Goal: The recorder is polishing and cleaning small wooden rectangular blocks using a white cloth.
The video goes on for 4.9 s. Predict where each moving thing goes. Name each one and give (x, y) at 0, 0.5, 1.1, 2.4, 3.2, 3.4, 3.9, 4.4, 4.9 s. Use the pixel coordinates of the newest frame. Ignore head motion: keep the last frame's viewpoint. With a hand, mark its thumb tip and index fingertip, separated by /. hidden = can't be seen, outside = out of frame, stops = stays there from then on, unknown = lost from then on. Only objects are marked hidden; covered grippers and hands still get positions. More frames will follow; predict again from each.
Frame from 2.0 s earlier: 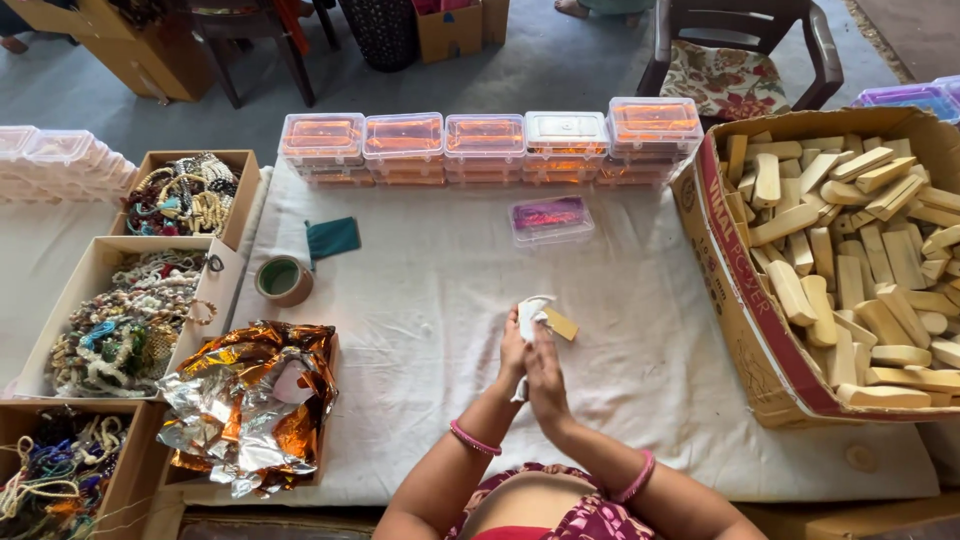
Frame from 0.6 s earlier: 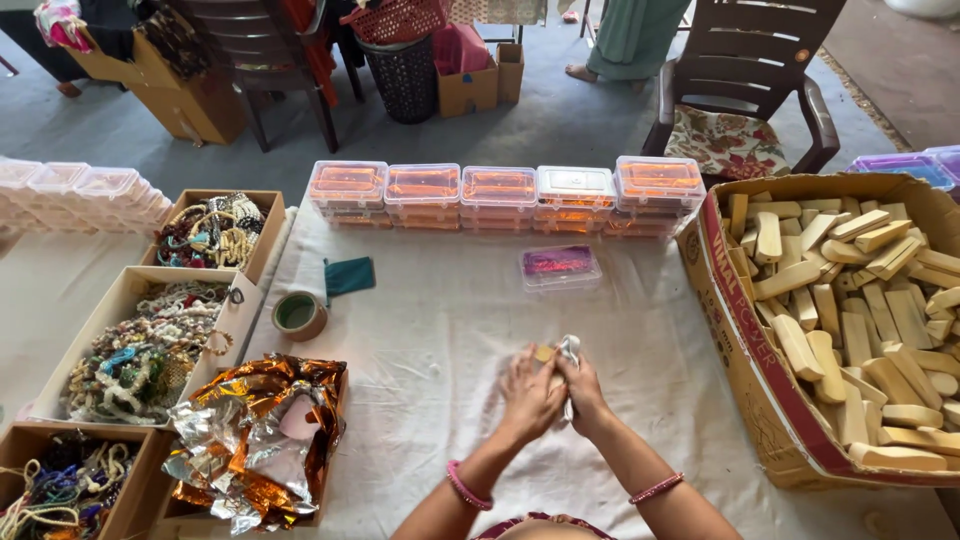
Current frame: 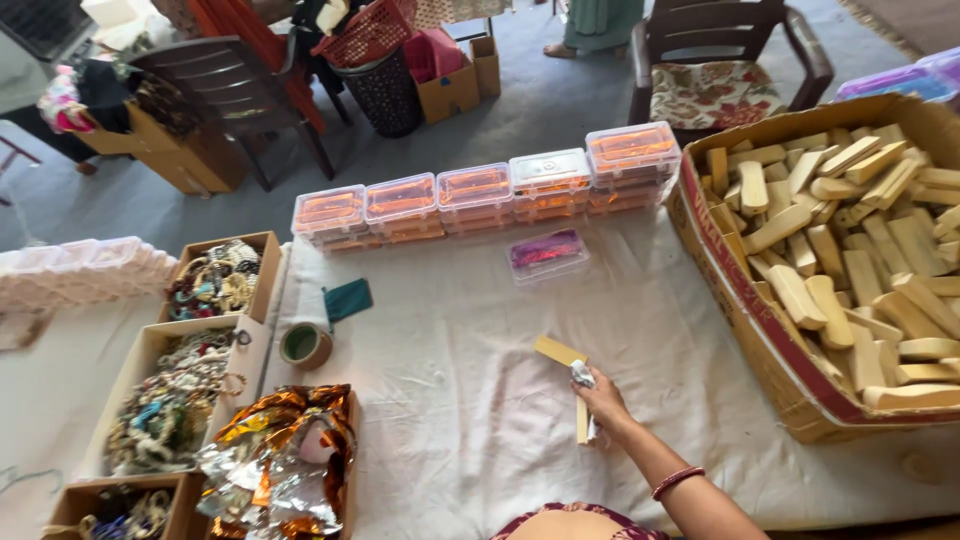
white cloth: (582, 376) (563, 369) (543, 364) (531, 385) (562, 355) (529, 398) (520, 396) (535, 403) (570, 350)
small wooden block: (582, 422) (571, 382) (558, 333) (519, 358) (568, 432) (547, 425) (495, 406) (515, 406) (542, 406)
right hand: (573, 382)/(578, 372) (551, 396)/(560, 352) (560, 357)/(555, 345) (524, 397)/(537, 366) (568, 377)/(560, 352) (546, 427)/(537, 396) (525, 427)/(527, 399) (545, 388)/(545, 373) (570, 345)/(579, 340)

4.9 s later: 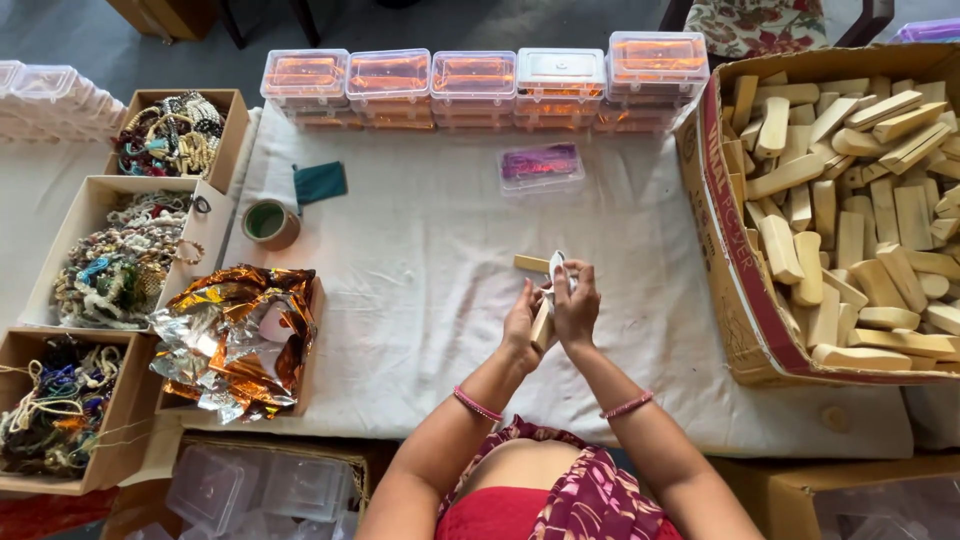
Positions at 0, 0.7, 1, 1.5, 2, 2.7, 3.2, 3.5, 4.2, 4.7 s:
white cloth: (558, 274) (512, 307) (531, 283) (565, 282) (538, 295) (537, 315) (562, 287) (595, 262) (536, 277) (568, 271)
small wooden block: (542, 326) (516, 272) (493, 305) (505, 331) (493, 320) (493, 320) (493, 320) (500, 319) (514, 318) (530, 314)
small wooden block: (533, 264) (533, 264) (533, 264) (545, 274) (540, 278) (532, 283) (553, 289) (568, 293) stops
left hand: (526, 281)/(555, 282) (512, 272)/(534, 279) (502, 273)/(546, 290) (531, 307)/(528, 302) (524, 297)/(533, 294) (532, 291)/(537, 283) (552, 301)/(562, 309) (542, 332)/(531, 291) (527, 298)/(542, 291) (536, 310)/(551, 305)
right hand: (559, 270)/(568, 266) (520, 303)/(527, 308) (530, 297)/(539, 296) (557, 288)/(566, 267) (531, 298)/(537, 283) (537, 316)/(543, 289) (556, 286)/(570, 274) (590, 262)/(598, 253) (527, 284)/(549, 251) (561, 272)/(567, 265)

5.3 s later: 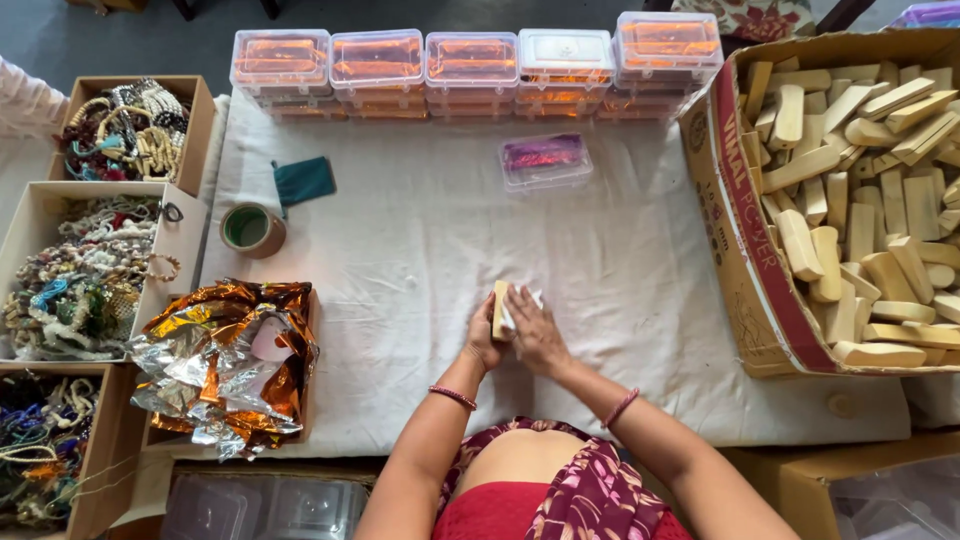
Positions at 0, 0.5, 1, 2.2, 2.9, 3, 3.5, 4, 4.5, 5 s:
white cloth: (519, 306) (514, 277) (516, 298) (512, 272) (556, 334) (566, 311) (515, 289) (514, 317) (502, 296) (501, 333)
small wooden block: (501, 309) (504, 318) hidden (500, 317) (490, 313) (498, 309) (504, 330) (514, 301) (504, 330) (514, 304)
small wooden block: (572, 296) (572, 296) (572, 296) (572, 296) (533, 334) (530, 319) (549, 303) (542, 310) (534, 337) (543, 311)
left hand: (493, 294)/(515, 292) (502, 306)/(515, 296) (503, 302)/(524, 289) (470, 292)/(516, 287) (482, 296)/(493, 289) (490, 295)/(504, 289) (481, 292)/(517, 291) (473, 292)/(515, 286) stops
right hand: (505, 328)/(508, 296) (500, 303)/(508, 266) (494, 340)/(495, 297) (498, 307)/(496, 276) (547, 317)/(549, 300) (557, 293)/(557, 280) (514, 319)/(504, 295) (512, 337)/(505, 322) (521, 295)/(512, 286) (512, 330)/(503, 311)

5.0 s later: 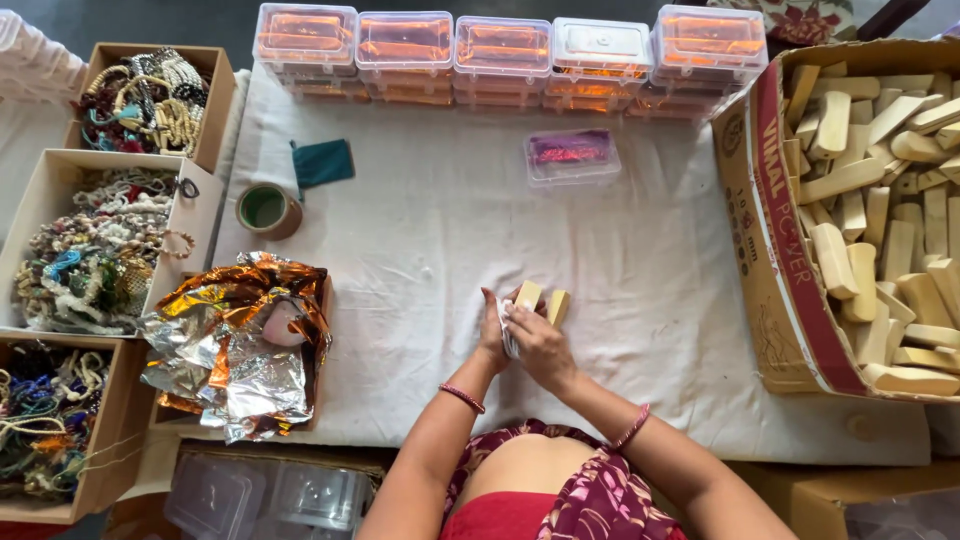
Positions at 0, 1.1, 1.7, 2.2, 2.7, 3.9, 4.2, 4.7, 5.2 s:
white cloth: (510, 328) (520, 313) (515, 321) (514, 301) (518, 279) (566, 311) (575, 312) (561, 311) (549, 327)
small wooden block: (557, 309) (561, 303) (560, 310) (566, 296) (548, 330) (546, 332) (550, 333) (543, 337) (561, 312)
left hand: (479, 289)/(527, 283) (500, 291)/(529, 287) (488, 289)/(525, 289) (489, 286)/(528, 285) (515, 285)/(528, 291) (527, 301)/(549, 317) (534, 301)/(554, 317) (523, 298)/(551, 316) (513, 296)/(545, 312)
right hand: (522, 326)/(514, 306) (528, 315)/(519, 293) (525, 333)/(525, 294) (525, 316)/(518, 297) (545, 283)/(540, 273) (558, 337)/(561, 318) (561, 339)/(563, 315) (546, 355)/(552, 310) (540, 362)/(549, 314)

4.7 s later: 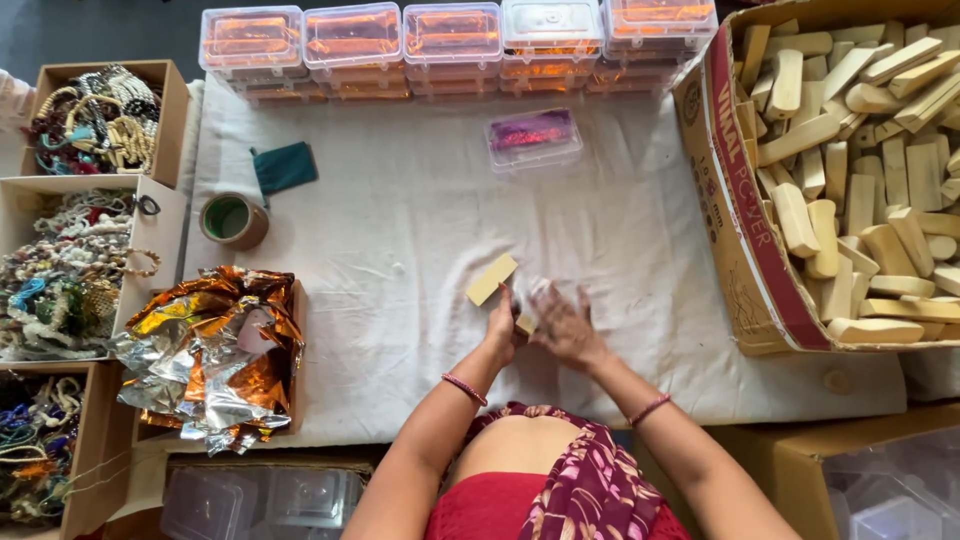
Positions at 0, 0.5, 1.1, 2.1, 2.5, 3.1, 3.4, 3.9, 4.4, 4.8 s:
white cloth: (540, 295) (529, 312) (529, 307) (523, 266) (518, 283) (545, 274) (570, 254) (538, 287) (514, 272) (530, 263)
small wooden block: (490, 279) (490, 279) (490, 279) (507, 275) (515, 266) (551, 265) (554, 291) (502, 297) (503, 319) (511, 312)
small wooden block: (525, 322) (541, 297) (542, 294) (568, 274) (568, 274) (568, 274) (550, 280) (521, 288) (525, 313) (527, 329)
left hand: (502, 286)/(533, 301) (493, 284)/(527, 298) (497, 283)/(528, 296) (518, 280)/(509, 260) (511, 271)/(519, 261) (539, 279)/(547, 275) (549, 289)/(556, 286) (489, 279)/(511, 276) (496, 286)/(523, 286) (503, 294)/(528, 298)
right hand: (528, 340)/(530, 295) (523, 348)/(528, 300) (522, 342)/(528, 298) (531, 288)/(535, 268) (514, 312)/(524, 269) (549, 290)/(543, 271) (566, 261)/(577, 246) (527, 309)/(532, 289) (495, 317)/(502, 276) (505, 304)/(518, 261)

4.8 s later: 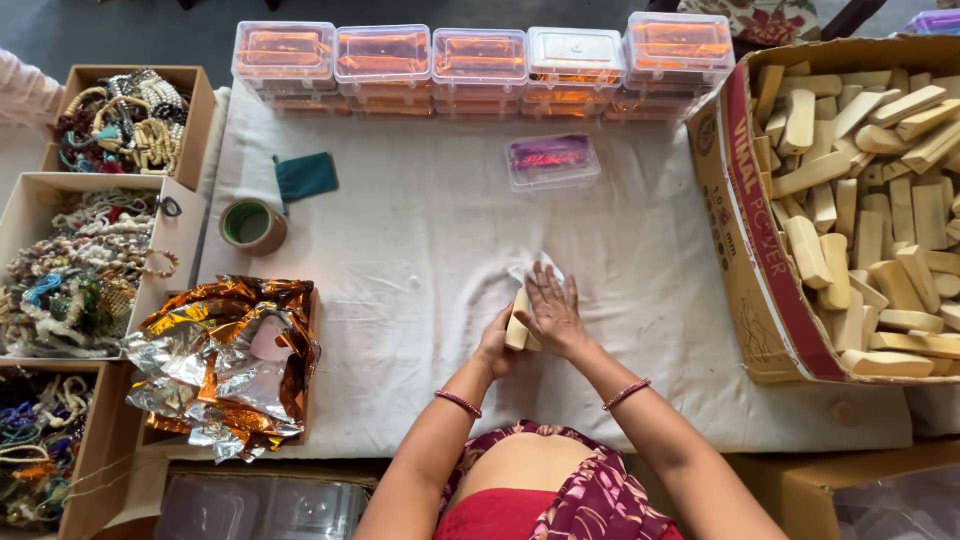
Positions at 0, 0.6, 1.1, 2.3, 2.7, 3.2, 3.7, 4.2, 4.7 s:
white cloth: (540, 273) (535, 277) (526, 296) (541, 277) (533, 285) (530, 283) (530, 280) (662, 234) (660, 244)
small wooden block: (518, 321) (519, 331) hidden (508, 309) (507, 321) (503, 320) (504, 316) (508, 295) (514, 297)
small wooden block: (534, 339) hidden hidden hidden hidden hidden hidden (534, 302) (522, 301)
left hand: (511, 303)/(535, 308) (513, 307)/(537, 309) (508, 306)/(533, 304) (479, 287)/(526, 289) (477, 290)/(524, 292) (475, 294)/(518, 293) (477, 291)/(528, 289) (523, 307)/(520, 284) (529, 293)/(533, 295)
right hand: (515, 313)/(529, 271) (516, 325)/(523, 282) (500, 347)/(511, 302) (511, 323)/(514, 284) (506, 335)/(510, 293) (506, 332)/(503, 294) (502, 332)/(505, 285) (571, 268)/(593, 243) (533, 318)/(541, 292)

